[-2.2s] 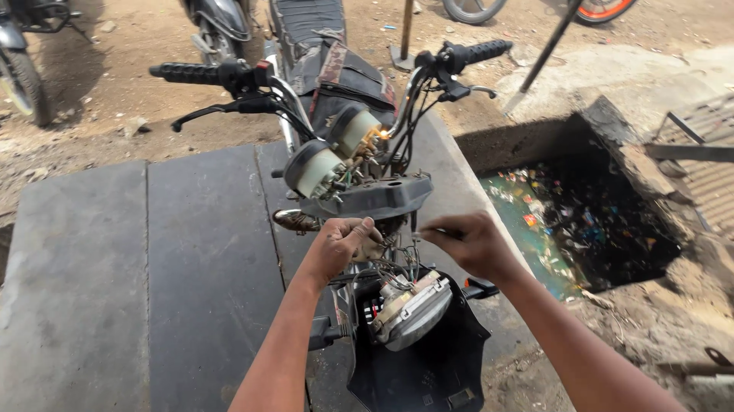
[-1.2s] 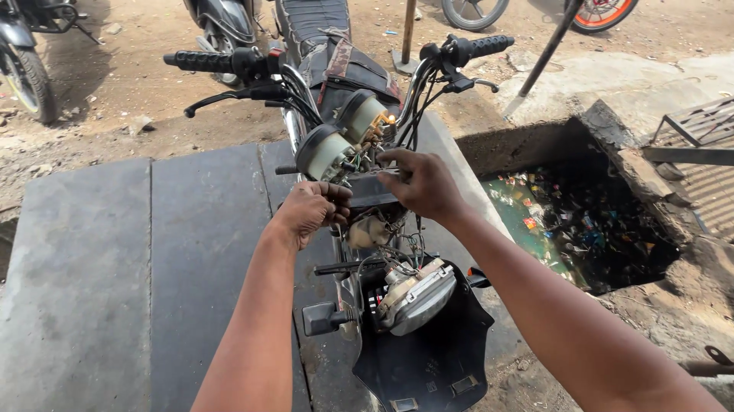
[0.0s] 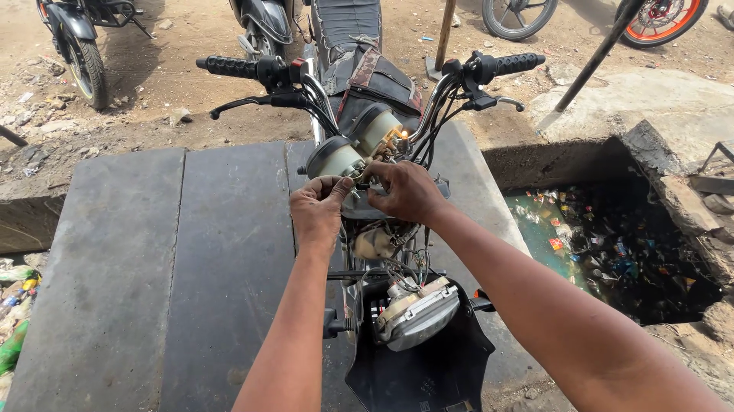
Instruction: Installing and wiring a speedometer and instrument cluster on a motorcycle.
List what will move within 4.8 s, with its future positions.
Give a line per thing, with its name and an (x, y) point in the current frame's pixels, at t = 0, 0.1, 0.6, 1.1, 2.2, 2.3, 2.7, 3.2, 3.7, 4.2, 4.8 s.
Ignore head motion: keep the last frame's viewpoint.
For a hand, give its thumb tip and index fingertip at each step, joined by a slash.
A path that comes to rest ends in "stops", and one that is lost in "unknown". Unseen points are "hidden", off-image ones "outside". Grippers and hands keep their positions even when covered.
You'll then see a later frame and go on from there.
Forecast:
pale green twin-gauge instrument cluster: (356, 147) (356, 147) (356, 147) (356, 147) (356, 148) (356, 149) (358, 147) (355, 153) (356, 164) (361, 156) (358, 155)
small gauge bulb in wired socket: (403, 135) (403, 135) (403, 135) (403, 135) (403, 135) (403, 135) (403, 135) (394, 149) (386, 160) (383, 159) (384, 149)
left hand: (351, 180)/(349, 184) (350, 180)/(350, 181) (354, 184)/(354, 183) (353, 184)/(357, 182) (335, 185)/(322, 142) (335, 185)/(321, 143) (337, 187)/(326, 142) (337, 192)/(326, 146) (364, 175)/(343, 123) (360, 168)/(346, 114) (366, 173)/(346, 114)
right hand: (370, 194)/(367, 179) (370, 194)/(366, 179) (369, 195)/(366, 180) (361, 200)/(365, 181) (360, 189)/(367, 180) (359, 189)/(366, 180) (353, 178)/(349, 147) (354, 177)/(350, 140) (399, 155)/(398, 151) (380, 174)/(376, 168) (371, 167)/(380, 170)

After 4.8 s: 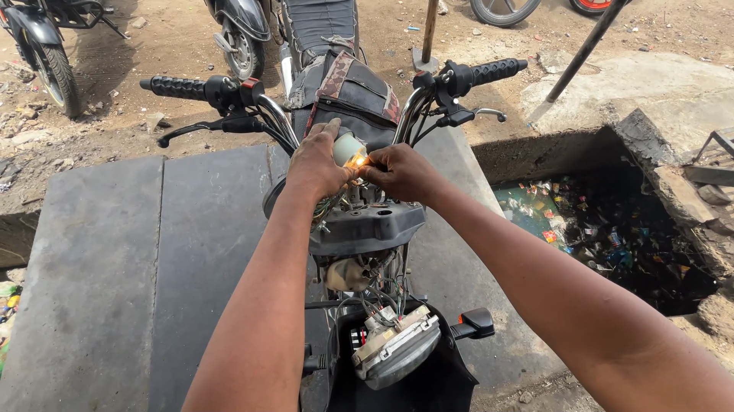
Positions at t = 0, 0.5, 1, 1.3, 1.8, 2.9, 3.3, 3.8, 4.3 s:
pale green twin-gauge instrument cluster: (342, 165) (340, 163) (337, 169) (339, 170) (340, 166) (317, 196) (317, 196) hidden hidden
left hand: (355, 180)/(334, 119) (343, 187)/(337, 121) (341, 188)/(337, 123) (342, 188)/(338, 124) (337, 187)/(324, 109) (394, 191)/(393, 182) (491, 369)/(491, 364) outside outside
right hand: (360, 174)/(370, 176) (352, 171)/(369, 169) (359, 170)/(371, 164) (351, 162)/(361, 145) (353, 167)/(339, 127) (561, 388)/(553, 376) outside outside outside

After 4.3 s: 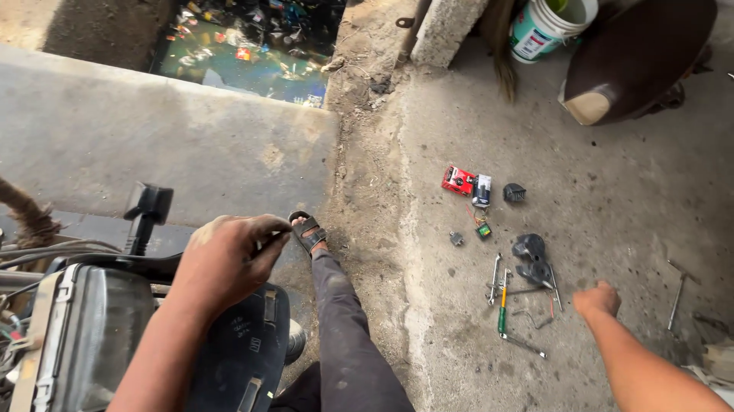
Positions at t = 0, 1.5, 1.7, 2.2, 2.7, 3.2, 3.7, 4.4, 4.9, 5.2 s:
left hand: (286, 237)/(290, 228) outside outside outside outside outside outside outside outside outside
right hand: (578, 293)/(592, 281) outside outside outside outside outside outside/(8, 47) outside/(3, 32) outside outside

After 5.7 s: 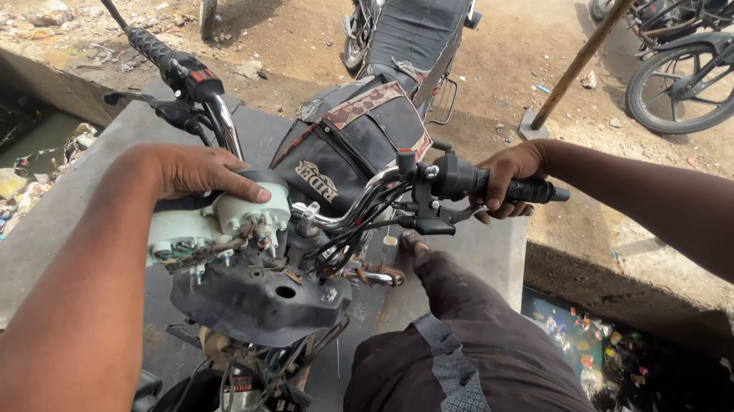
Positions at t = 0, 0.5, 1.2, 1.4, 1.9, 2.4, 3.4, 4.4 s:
pale green twin-gauge instrument cluster: (221, 223) (230, 222) (227, 229) (221, 232) (227, 230) (225, 231) (229, 210) (277, 205)
silver clutch lever: (470, 212) (477, 210) (465, 220) (457, 225) (472, 187) stops
left hand: (269, 200)/(258, 201) (270, 199)/(261, 193) (268, 211)/(261, 210) (258, 216)/(257, 206) (263, 214)/(256, 205) (259, 217)/(251, 205) (231, 243)/(199, 177) (238, 257)/(242, 179)
right hand: (497, 209)/(492, 222) (501, 206)/(492, 218) (488, 218)/(480, 230) (474, 223)/(466, 235) (467, 228)/(433, 220) (461, 225)/(439, 228) (460, 202)/(474, 197) (504, 207)/(517, 155)

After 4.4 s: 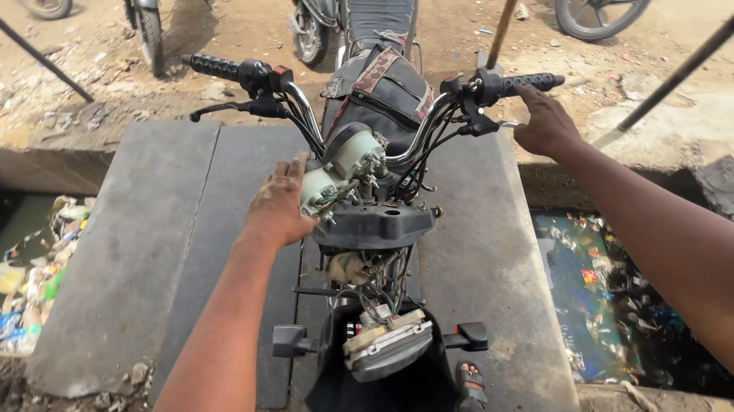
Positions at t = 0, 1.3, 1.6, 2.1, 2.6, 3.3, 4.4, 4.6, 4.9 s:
pale green twin-gauge instrument cluster: (338, 169) (326, 160) (317, 160) (318, 156) (313, 158) (321, 160) (273, 185) stops
left hand: (316, 223)/(301, 154) (306, 211)/(302, 147) (322, 203)/(296, 137) (325, 170)/(304, 141) (319, 173)/(298, 146) (323, 177)/(302, 149) outside outside outside
right hand: (521, 128)/(521, 82) (406, 184)/(411, 187) (369, 195)/(369, 191) (358, 195)/(359, 192) (363, 180)/(364, 182) (429, 198)/(422, 179) outside outside outside

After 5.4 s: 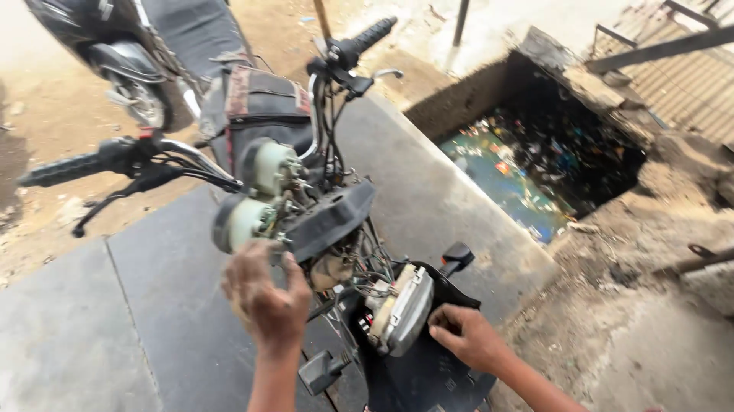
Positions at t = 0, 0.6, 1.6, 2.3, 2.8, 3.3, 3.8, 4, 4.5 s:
pale green twin-gauge instrument cluster: (259, 197) (270, 179) (268, 174) (269, 162) (271, 158) (293, 160) (298, 152) stops
left hand: (289, 257)/(281, 247) (278, 222)/(237, 178) (277, 224)/(236, 175) (272, 213)/(233, 159) (272, 213)/(233, 162) (308, 165)/(275, 121) (311, 159)/(281, 110) stops
right hand: (434, 332)/(437, 331) (432, 301)/(411, 262) (323, 235)/(323, 218) (352, 175)/(352, 144) (321, 167)/(307, 131) (306, 145)/(308, 150) (338, 150)/(327, 154) (339, 150)/(328, 156) (341, 149)/(331, 158)

